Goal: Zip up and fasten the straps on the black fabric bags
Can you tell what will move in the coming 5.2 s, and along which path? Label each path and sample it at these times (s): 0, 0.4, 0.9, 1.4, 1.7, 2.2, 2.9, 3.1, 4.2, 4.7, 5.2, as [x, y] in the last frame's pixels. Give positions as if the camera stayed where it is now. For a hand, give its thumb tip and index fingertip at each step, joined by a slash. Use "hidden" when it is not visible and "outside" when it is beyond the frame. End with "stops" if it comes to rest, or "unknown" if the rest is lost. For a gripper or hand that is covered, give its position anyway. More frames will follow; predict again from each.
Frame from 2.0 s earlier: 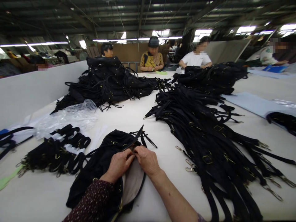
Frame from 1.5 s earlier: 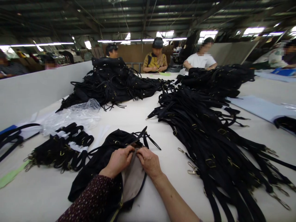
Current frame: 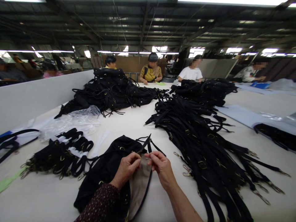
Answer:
black fabric bag with gold zipper: [116, 175] [116, 170] [117, 165] [120, 172] [122, 175] [122, 175] [123, 173] [123, 173] [122, 176] stops
folded black strap with white band: [80, 164] [80, 164] [80, 164] [80, 164] [78, 167] [83, 163] [135, 192] [137, 195] [123, 178] stops
left hand: [140, 160]/[140, 162] [136, 155]/[138, 157] [135, 156]/[138, 156] [82, 147]/[88, 143] [73, 165]/[87, 159] [83, 159]/[92, 156] [135, 172]/[140, 164] [137, 176]/[142, 163] [146, 171]/[151, 166] [143, 166]/[149, 164] [140, 157]/[139, 159]
right hand: [151, 153]/[149, 155] [143, 151]/[142, 151] [138, 157]/[139, 155] [144, 162]/[145, 164] [148, 162]/[149, 161] [148, 162]/[148, 162] [151, 164]/[151, 165] [153, 164]/[151, 166] [154, 163]/[153, 164] [155, 164]/[153, 165] [153, 166]/[152, 167]

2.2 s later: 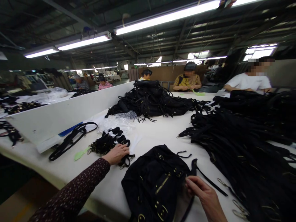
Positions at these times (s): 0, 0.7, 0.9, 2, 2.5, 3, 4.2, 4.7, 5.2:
folded black strap with white band: [124, 159] [174, 205] [175, 210] [160, 183] stops
left hand: [123, 156]/[130, 156] [172, 186]/[176, 179] [172, 191]/[178, 180] [184, 189]/[190, 186] [180, 183]/[186, 183] [177, 172]/[174, 174] [181, 193]/[183, 194] [180, 189]/[180, 190] [181, 191]/[183, 190]
right hand: [187, 180]/[186, 181] [190, 184]/[189, 185] [192, 185]/[189, 186] [194, 184]/[191, 186] [195, 185]/[192, 187] [193, 187]/[191, 189] [185, 191]/[181, 190] [186, 198]/[180, 195] [185, 194]/[182, 194]

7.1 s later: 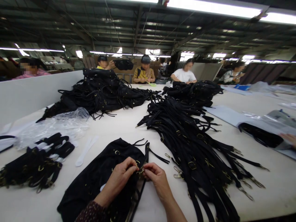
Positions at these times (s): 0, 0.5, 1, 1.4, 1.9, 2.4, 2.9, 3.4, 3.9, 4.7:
black fabric bag with gold zipper: [104, 180] [104, 181] [105, 180] [105, 181] [106, 181] [105, 182] [105, 183] [106, 184] [107, 184] [109, 193]
left hand: [136, 166]/[137, 170] [136, 162]/[135, 165] [139, 167]/[140, 162] [139, 169]/[140, 170] [137, 167]/[139, 170] [135, 168]/[137, 171] [135, 168]/[137, 170] [131, 164]/[135, 160] [135, 170]/[137, 171] [103, 159]/[107, 155]
right hand: [143, 169]/[143, 167] [145, 165]/[145, 164] [145, 163]/[145, 161] [142, 170]/[142, 169] [141, 168]/[141, 168] [140, 169]/[139, 167] [140, 170]/[137, 169] [140, 170]/[137, 169] [140, 170]/[137, 169] [143, 169]/[140, 164]

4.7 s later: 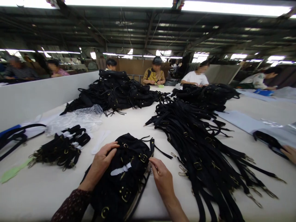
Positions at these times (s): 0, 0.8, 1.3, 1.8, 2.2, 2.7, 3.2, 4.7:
black fabric bag with gold zipper: [121, 178] [119, 171] [120, 169] [130, 174] [130, 175] [129, 170] [129, 167] [139, 161]
folded black strap with white band: [122, 170] [166, 170] [172, 173] [165, 174] [153, 169] hidden hidden hidden
left hand: [117, 149]/[120, 146] [145, 180]/[137, 176] [142, 174]/[139, 177] [137, 152]/[129, 159] [138, 151]/[130, 158] [141, 157]/[132, 162] [142, 153]/[138, 160] [164, 141]/[159, 141]
right hand: [151, 163]/[148, 159] [168, 164]/[168, 156] [174, 164]/[170, 158] [163, 170]/[161, 160] [141, 164]/[141, 160] [134, 163]/[132, 161] [136, 185]/[132, 183] [165, 145]/[162, 142]

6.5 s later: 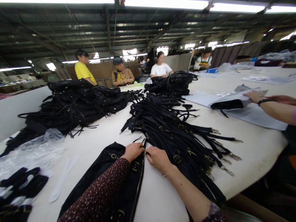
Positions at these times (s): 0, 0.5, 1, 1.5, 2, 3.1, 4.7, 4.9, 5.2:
black fabric bag with gold zipper: [110, 183] [110, 184] [110, 186] [110, 188] [106, 196] [96, 206] [101, 197] [106, 190] [109, 188]
left hand: [143, 148]/[142, 149] [142, 147]/[141, 149] [143, 147]/[142, 149] [146, 150]/[143, 151] [144, 153]/[142, 154] outside unknown
right hand: [148, 155]/[146, 154] [146, 153]/[143, 152] [145, 151]/[145, 152] [147, 156]/[148, 157] [145, 163]/[146, 164] outside [149, 168]/[148, 168] stops

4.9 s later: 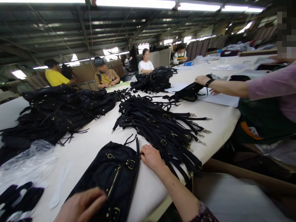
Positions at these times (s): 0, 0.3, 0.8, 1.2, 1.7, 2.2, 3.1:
black fabric bag with gold zipper: [106, 181] [109, 179] [110, 180] [112, 178] [111, 178] [105, 185] [102, 189]
left hand: [111, 182]/[111, 189] [136, 145]/[133, 147] [135, 149]/[134, 153] [137, 145]/[135, 147] [137, 141]/[135, 145] [126, 133]/[124, 138] [76, 184]/[74, 179]
right hand: [143, 154]/[142, 155] [143, 154]/[143, 155] [142, 148]/[141, 149] [143, 152]/[141, 152] [140, 150]/[141, 151] [134, 180]/[135, 182] [141, 184]/[140, 187]

